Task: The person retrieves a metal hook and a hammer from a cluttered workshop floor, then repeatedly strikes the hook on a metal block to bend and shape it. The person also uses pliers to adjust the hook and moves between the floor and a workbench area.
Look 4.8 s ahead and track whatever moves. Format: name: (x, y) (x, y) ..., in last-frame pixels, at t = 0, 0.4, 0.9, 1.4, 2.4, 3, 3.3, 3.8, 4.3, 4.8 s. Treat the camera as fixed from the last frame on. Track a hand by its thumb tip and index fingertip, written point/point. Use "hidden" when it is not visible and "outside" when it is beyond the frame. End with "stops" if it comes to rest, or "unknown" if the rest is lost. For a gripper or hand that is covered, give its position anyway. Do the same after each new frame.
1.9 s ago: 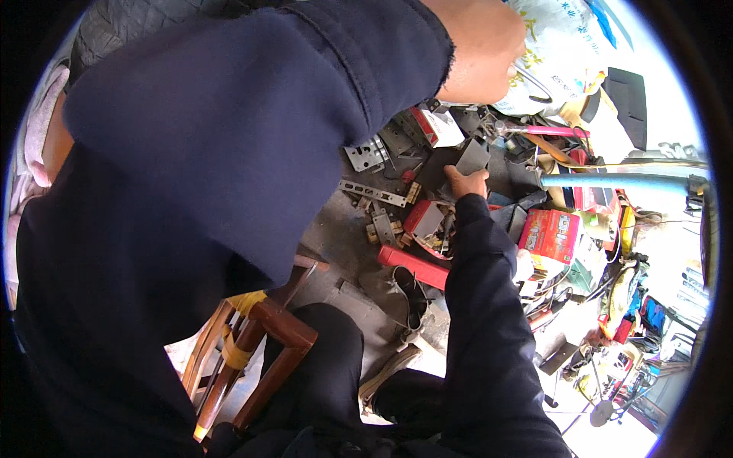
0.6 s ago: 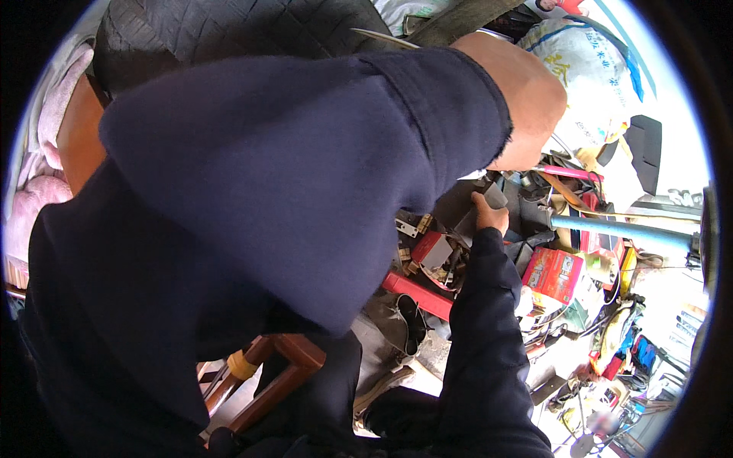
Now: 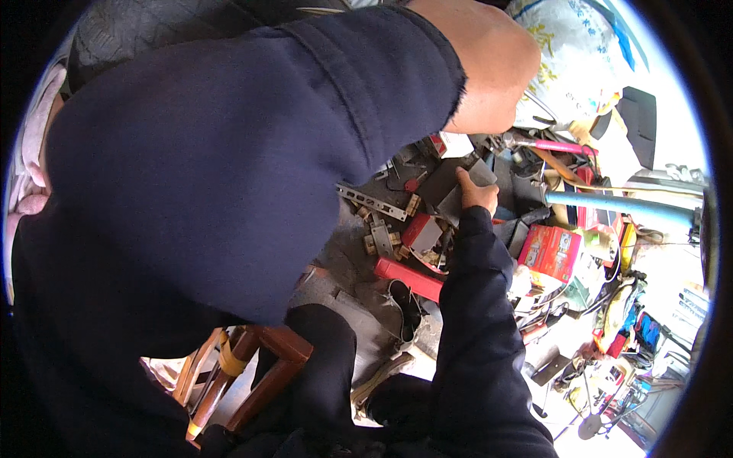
metal hook rod: (527, 93) (519, 88) (523, 92) (524, 98) (420, 39) (533, 101) (519, 88) (565, 180) (441, 425) (442, 415)
steel anvil block: (460, 187) (459, 185) (457, 189) (459, 191) (465, 206) (512, 266) (465, 390) (428, 409) (428, 402) (423, 399)
left hand: (497, 94)/(484, 85) (508, 107)/(492, 92) (510, 107)/(498, 94) (494, 93)/(489, 82) (505, 115)/(505, 102) (505, 100)/(499, 84) (494, 101)/(485, 89) (546, 213)/(529, 188) (443, 432)/(445, 428) (448, 423)/(447, 418)
right hand: (460, 171)/(490, 189) (459, 170)/(487, 188) (454, 179)/(483, 198) (459, 177)/(486, 200) (462, 190)/(481, 195) (527, 283)/(539, 269) (467, 400)/(491, 379) (426, 411)/(446, 406) (426, 409)/(448, 400) (434, 385)/(438, 384)

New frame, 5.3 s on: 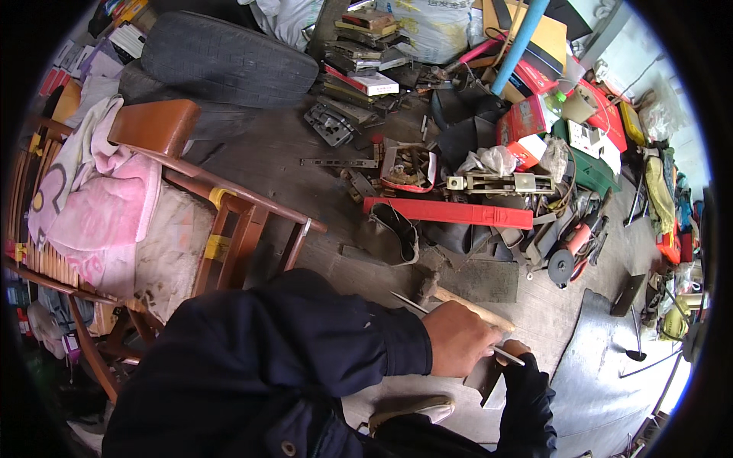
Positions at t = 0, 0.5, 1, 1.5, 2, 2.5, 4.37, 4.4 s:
metal hook rod: (470, 334) (491, 326) (497, 323) (497, 343) (485, 351) (483, 356) (518, 341) (517, 344)
steel anvil block: (489, 378) (522, 351) (510, 369) (501, 360) (494, 364) (529, 364) (518, 382) (518, 382)
wooden-handled hammer: (460, 303) (460, 303) (460, 303) (460, 303) (460, 303) (460, 303) (499, 411) (502, 417)
left hand: (486, 354)/(484, 344) (489, 334)/(488, 329) (495, 321)/(485, 320) (499, 351)/(494, 348) (493, 369)/(492, 360) (491, 373)/(490, 367) (520, 347)/(519, 341) (519, 350)/(519, 344)
right hand: (498, 358)/(504, 357) (505, 363)/(519, 363) (498, 368)/(509, 366) (489, 344)/(499, 347) (490, 349)/(499, 348) (524, 356)/(559, 343) (487, 429)/(492, 432) (486, 433)/(492, 436)

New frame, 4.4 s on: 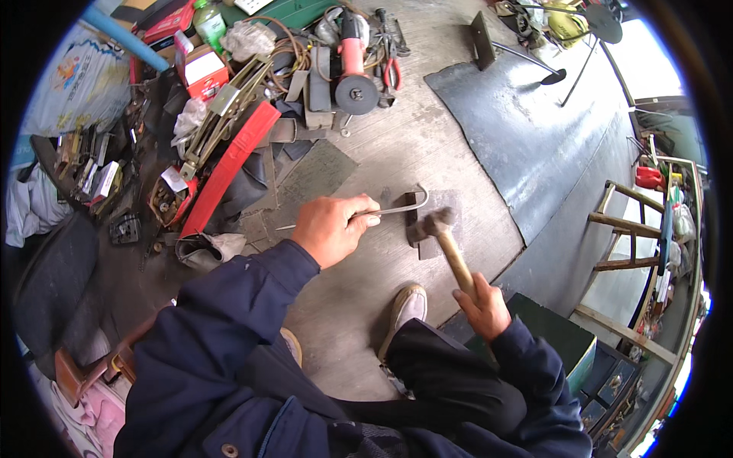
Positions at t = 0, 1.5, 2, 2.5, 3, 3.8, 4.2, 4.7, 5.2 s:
metal hook rod: (366, 213) (394, 219) (392, 221) (378, 312) (565, 195) (661, 93) hidden (647, 75) (670, 112)
wooden-handled hammer: (458, 266) (475, 266) (481, 268) (468, 284) (559, 319) hidden hidden hidden hidden
left hand: (373, 217)/(370, 210) (395, 220)/(402, 215) (399, 223)/(400, 218) (375, 323)/(366, 319) (516, 402)/(470, 377) (668, 104)/(656, 87) unknown
right hand: (457, 295)/(469, 290) (466, 270)/(470, 262) (481, 254)/(479, 258) (452, 324)/(469, 312) (515, 425)/(501, 422) (641, 330)/(635, 320) (665, 261)/(659, 254) (683, 230)/(679, 227) (695, 254)/(693, 252)

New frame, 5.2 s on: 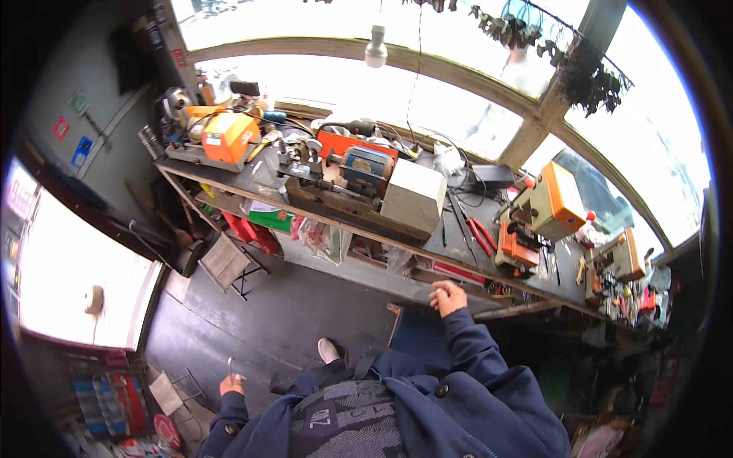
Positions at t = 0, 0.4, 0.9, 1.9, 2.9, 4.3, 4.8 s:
metal hook rod: (231, 374) (235, 336) (249, 297) (258, 279) (248, 283) (254, 293) (253, 294)
left hand: (237, 375)/(243, 380) (240, 336)/(245, 342) (257, 294)/(261, 303) (264, 279)/(268, 286) (254, 284)/(258, 288) (259, 293)/(264, 297) (257, 292)/(261, 296)
right hand: (440, 291)/(433, 286) (481, 232)/(486, 224) (486, 197)/(485, 202) (480, 222)/(475, 229) (363, 144)/(372, 147) (364, 159)/(370, 156) (363, 162)/(376, 156)

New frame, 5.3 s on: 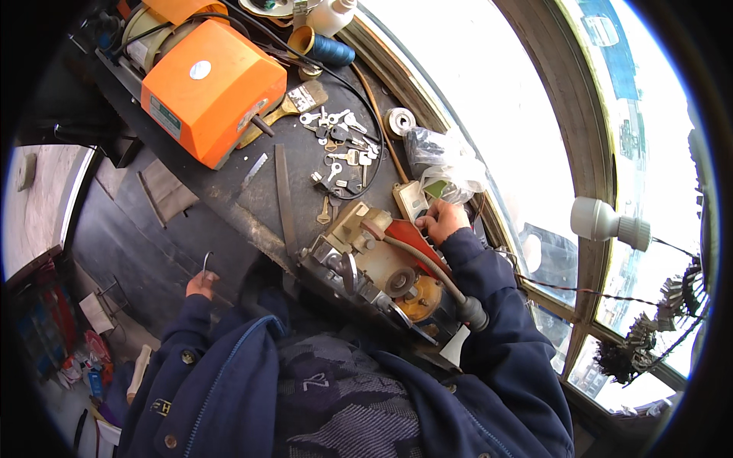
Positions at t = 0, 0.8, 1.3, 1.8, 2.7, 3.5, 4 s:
metal hook rod: (204, 273) (215, 261) (227, 261) (238, 287) (237, 289) (234, 294) (229, 293)
left hand: (209, 276)/(214, 279) (220, 268)/(218, 271) (229, 273)/(223, 270) (242, 301)/(234, 300) (242, 299)/(234, 299) (240, 304)/(236, 300) (236, 302)/(232, 296)
right hand: (417, 221)/(429, 220) (464, 358)/(462, 356) (436, 352)/(430, 353) (428, 343)/(426, 347) stops

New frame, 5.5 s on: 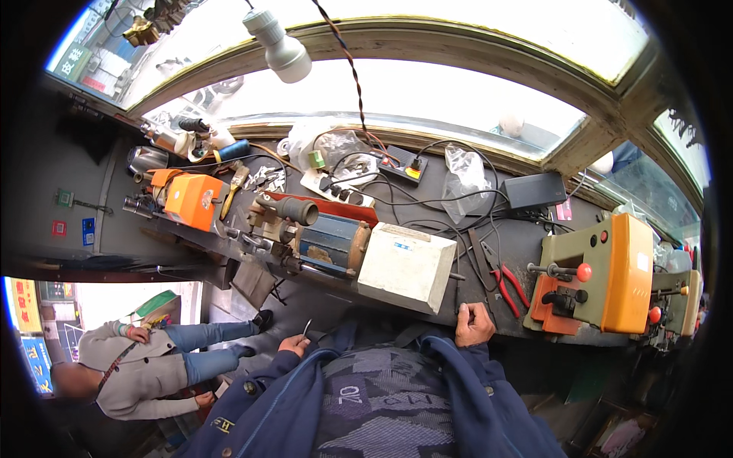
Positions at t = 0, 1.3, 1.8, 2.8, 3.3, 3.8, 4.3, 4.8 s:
metal hook rod: (302, 337) (304, 339) (304, 342) (305, 361) (305, 342) (317, 297) (317, 309) (400, 417)
left hand: (308, 340)/(305, 344) (308, 343)/(309, 344) (307, 346)/(308, 346) (310, 363)/(314, 366) (310, 345)/(312, 348) (316, 302)/(317, 305) (319, 317)/(320, 315) (393, 419)/(402, 419)
right hand: (465, 306)/(466, 312) (467, 304)/(468, 311) (475, 282)/(473, 285) (422, 181)/(422, 178) (463, 224)/(461, 217) (419, 365)/(417, 376) (372, 405)/(377, 401) outside/(404, 449)

